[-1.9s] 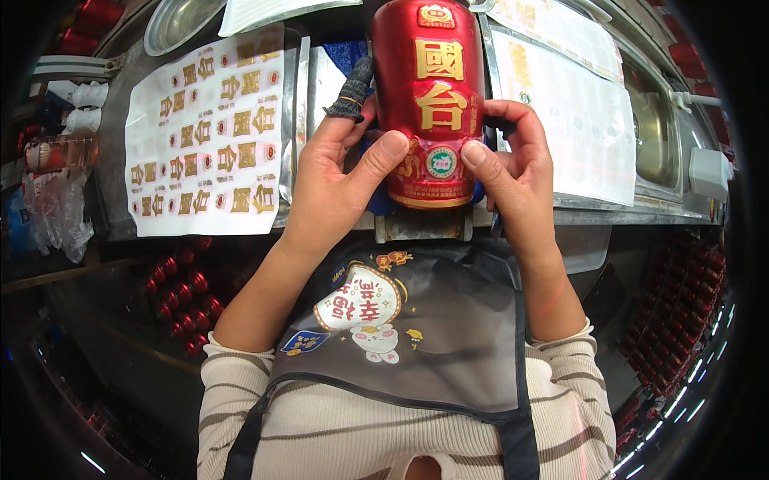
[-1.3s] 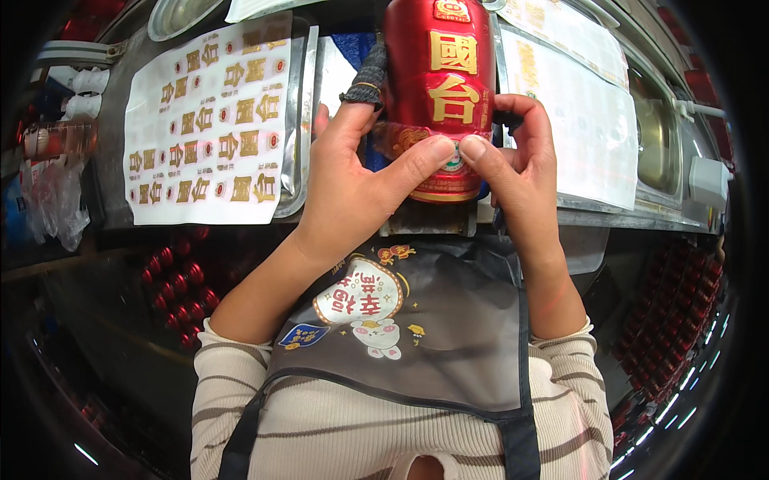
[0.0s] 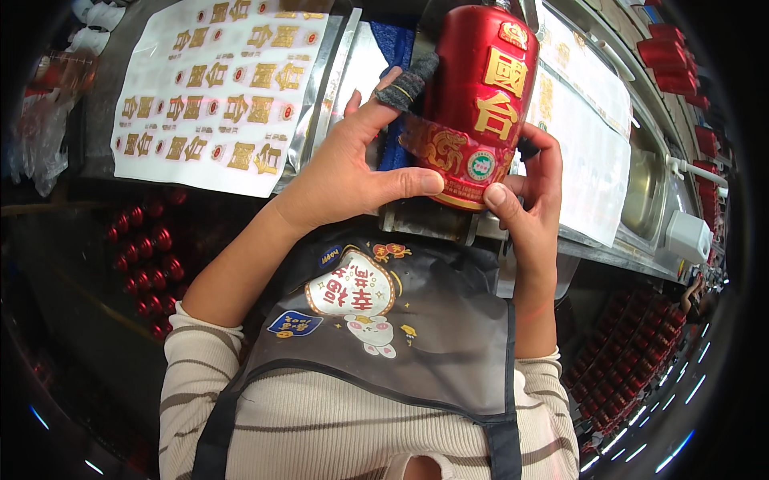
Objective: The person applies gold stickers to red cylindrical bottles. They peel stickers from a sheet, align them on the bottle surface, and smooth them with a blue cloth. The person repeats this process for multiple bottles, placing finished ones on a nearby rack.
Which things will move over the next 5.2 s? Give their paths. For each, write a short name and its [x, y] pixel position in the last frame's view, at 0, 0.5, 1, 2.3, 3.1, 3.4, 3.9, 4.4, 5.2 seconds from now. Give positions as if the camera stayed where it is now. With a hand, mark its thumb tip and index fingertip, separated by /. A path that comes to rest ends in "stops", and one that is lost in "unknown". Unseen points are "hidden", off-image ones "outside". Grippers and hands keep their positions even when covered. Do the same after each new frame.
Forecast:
blue scraper: hidden hidden hidden [514, 239] [491, 186] [529, 193] [528, 199] [463, 202] [454, 288]
left hand: [440, 187]/[432, 97] [444, 180]/[431, 84] [450, 181]/[434, 92] [460, 158]/[438, 91] [434, 168]/[428, 111] [443, 171]/[431, 101] [443, 170]/[433, 102] [407, 151]/[405, 80] [458, 190]/[468, 95]
right hand: [485, 183]/[516, 124] [499, 164]/[510, 121] [490, 167]/[505, 126] [493, 163]/[509, 124] [496, 186]/[529, 152] [528, 184]/[546, 168] [523, 196]/[544, 184] [442, 251]/[429, 233] [457, 283]/[426, 240]

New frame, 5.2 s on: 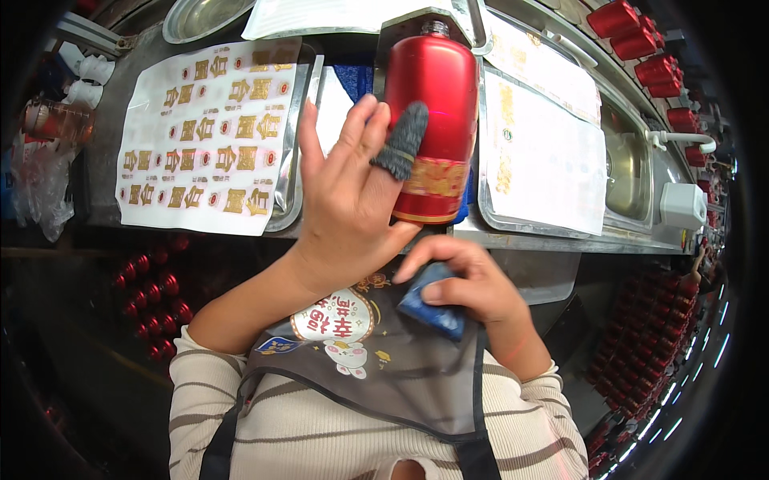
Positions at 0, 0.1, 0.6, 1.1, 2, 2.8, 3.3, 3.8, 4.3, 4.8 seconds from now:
blue scraper: [430, 301] [464, 267] [487, 205] [438, 224] [461, 233] [505, 199] [463, 244] [479, 236] [452, 191] [489, 212]
left hand: [424, 211]/[410, 122] [424, 217]/[402, 131] [415, 174]/[394, 119] [367, 153]/[364, 98] [408, 227]/[416, 174] [423, 234]/[406, 143] [412, 183]/[374, 117] [415, 241]/[377, 120] [418, 216]/[380, 124] [412, 216]/[394, 131]
right hand: [432, 296]/[399, 260] [465, 269]/[452, 235] [473, 206]/[504, 189] [423, 226]/[407, 192] [447, 229]/[466, 208] [492, 183]/[503, 172] [442, 179]/[464, 177] [471, 169]/[474, 173] [439, 179]/[459, 160] [492, 187]/[509, 177]

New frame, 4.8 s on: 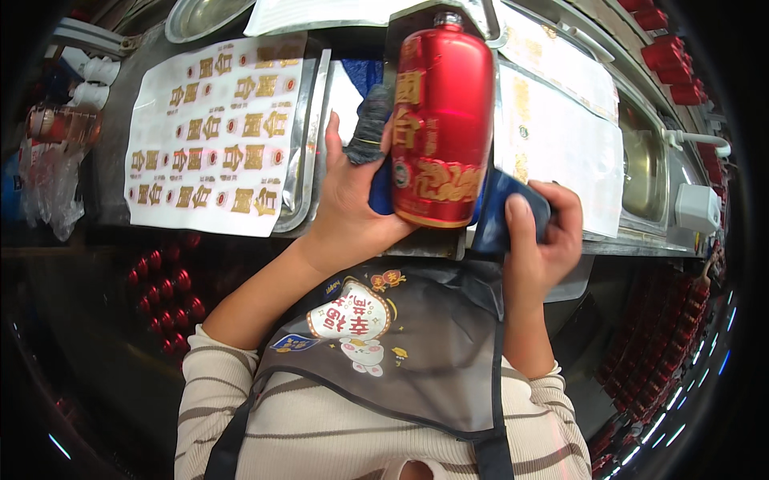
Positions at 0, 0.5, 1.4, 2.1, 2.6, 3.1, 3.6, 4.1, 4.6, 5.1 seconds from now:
red bottle with gold characters: [441, 124] [443, 121] [449, 116] [443, 123] [443, 119] [451, 121] [452, 121] [410, 180] [192, 298] [215, 292]
blue scraper: [506, 210] [451, 215] [453, 182] [501, 194] [513, 183] [488, 224] hidden hidden hidden hidden
left hand: [427, 212]/[408, 126] [407, 207]/[420, 168] [459, 207]/[454, 107] [450, 219]/[437, 113] [363, 66]/[368, 57] [433, 224]/[419, 189] outside/[411, 32] [345, 63]/[343, 67] [197, 289]/[193, 298] [216, 286]/[214, 292]
right hand: [510, 185]/[527, 174] [457, 237]/[449, 229] [467, 225]/[451, 206] [501, 179]/[511, 170] [522, 170]/[532, 163] [475, 214]/[479, 193] [523, 199]/[551, 157] [416, 272]/[450, 157] [420, 248]/[364, 167] [463, 257]/[444, 189]

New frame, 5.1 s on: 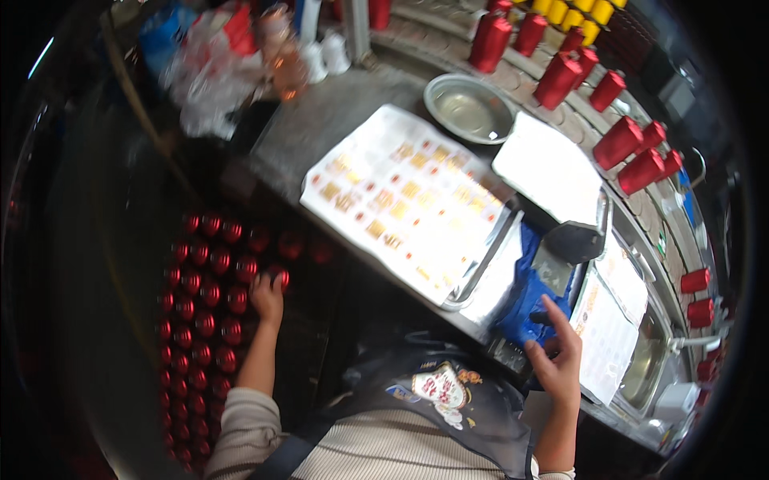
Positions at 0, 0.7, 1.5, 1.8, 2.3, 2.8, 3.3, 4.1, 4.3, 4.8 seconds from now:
plain red bottle: [489, 42] [551, 48] [612, 169] [593, 315] [576, 310] [582, 301] stops
blue scraper: hidden [558, 350] hidden hidden hidden [575, 371] [605, 341] [570, 391] [558, 386] [563, 399]
thin gold sticker strip: hidden hidden hidden hidden hidden [549, 173] [556, 178] [525, 341] [521, 335] [532, 342]
left hand: [280, 276]/[271, 278] [586, 31]/outside [634, 95]/[633, 105] [624, 258]/[612, 260] [603, 294]/[570, 257] [507, 143]/[486, 122] [541, 149]/[534, 133] [547, 339]/[554, 304] [537, 335]/[542, 304] [547, 342]/[552, 311]
right hand: [534, 349]/[548, 302] [566, 323]/[576, 301] [577, 307]/[615, 281] [538, 356]/[596, 311] [535, 352]/[582, 309] [579, 340]/[591, 308] [610, 304]/[625, 271] [572, 355]/[570, 358] [563, 346]/[561, 353] [571, 356]/[570, 361]

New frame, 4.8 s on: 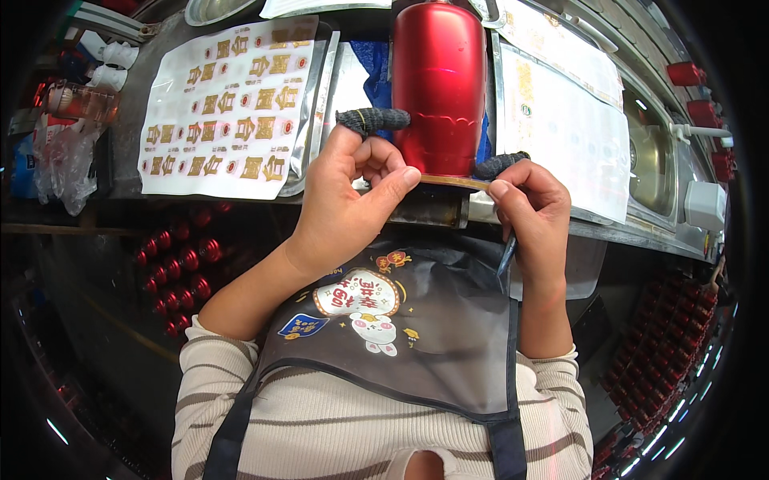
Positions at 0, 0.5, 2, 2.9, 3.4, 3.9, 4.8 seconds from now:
plain red bottle: [439, 91] [439, 91] [439, 91] [421, 87] [427, 88] [423, 85] [423, 79]
blue scraper: [506, 259] [504, 259] [472, 240] [488, 250] [502, 252] [496, 251] [495, 251]
thin gold sticker strip: [454, 181] [457, 183] [426, 175] [423, 180] [432, 182] [430, 182] [452, 181]
left hand: [413, 172]/[398, 124] [415, 174]/[399, 125] [404, 219]/[370, 209] [415, 179]/[409, 108] [384, 209]/[395, 168] [405, 173]/[418, 112] [420, 182]/[441, 136]
right hand: [491, 184]/[494, 192] [493, 186]/[495, 194] [448, 175]/[479, 182] [467, 180]/[468, 180] [480, 178]/[479, 185] [466, 183]/[471, 183] [465, 180]/[471, 183]

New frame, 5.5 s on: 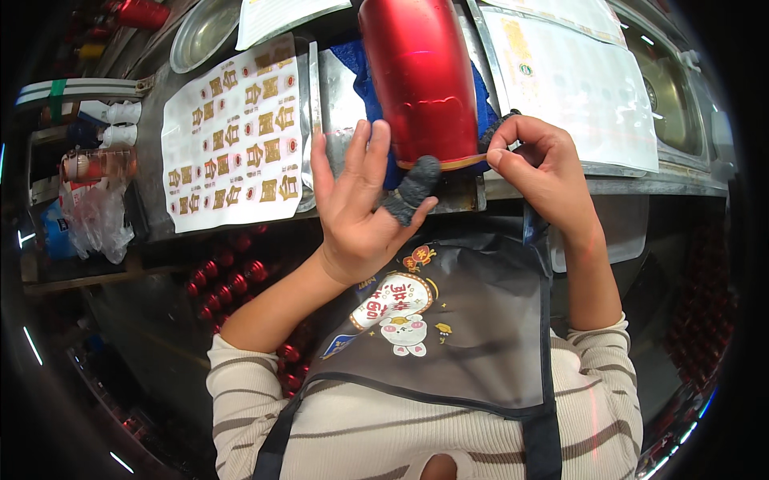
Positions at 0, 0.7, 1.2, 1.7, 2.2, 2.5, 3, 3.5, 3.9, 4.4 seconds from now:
plain red bottle: [419, 79] [418, 79] [417, 74] [415, 78] [416, 76] [411, 74] [412, 80] [404, 80] [404, 80] [391, 81]
blue scraper: [530, 224] [531, 229] [532, 234] [514, 228] [481, 238] [486, 247] [475, 242] [463, 237] stops
thin gold sticker strip: [459, 163] [444, 169] [457, 162] [436, 167] [446, 160] [440, 162] [445, 166] [423, 169] [445, 167] [424, 170]
left hand: [415, 196]/[420, 162] [409, 207]/[387, 167] [430, 205]/[418, 174] [419, 196]/[396, 138] [425, 203]/[418, 167] [441, 166]/[424, 114] [412, 204]/[400, 170] [403, 170]/[375, 117] [408, 169]/[375, 114] [402, 167]/[367, 119]
right hand: [491, 152]/[493, 157] [489, 162]/[493, 164] [493, 155]/[495, 160] [476, 160]/[482, 158] [451, 164]/[481, 149] [469, 175]/[475, 150] [421, 172]/[469, 129] [441, 165]/[467, 135] [424, 169]/[463, 129] [458, 159]/[458, 136]

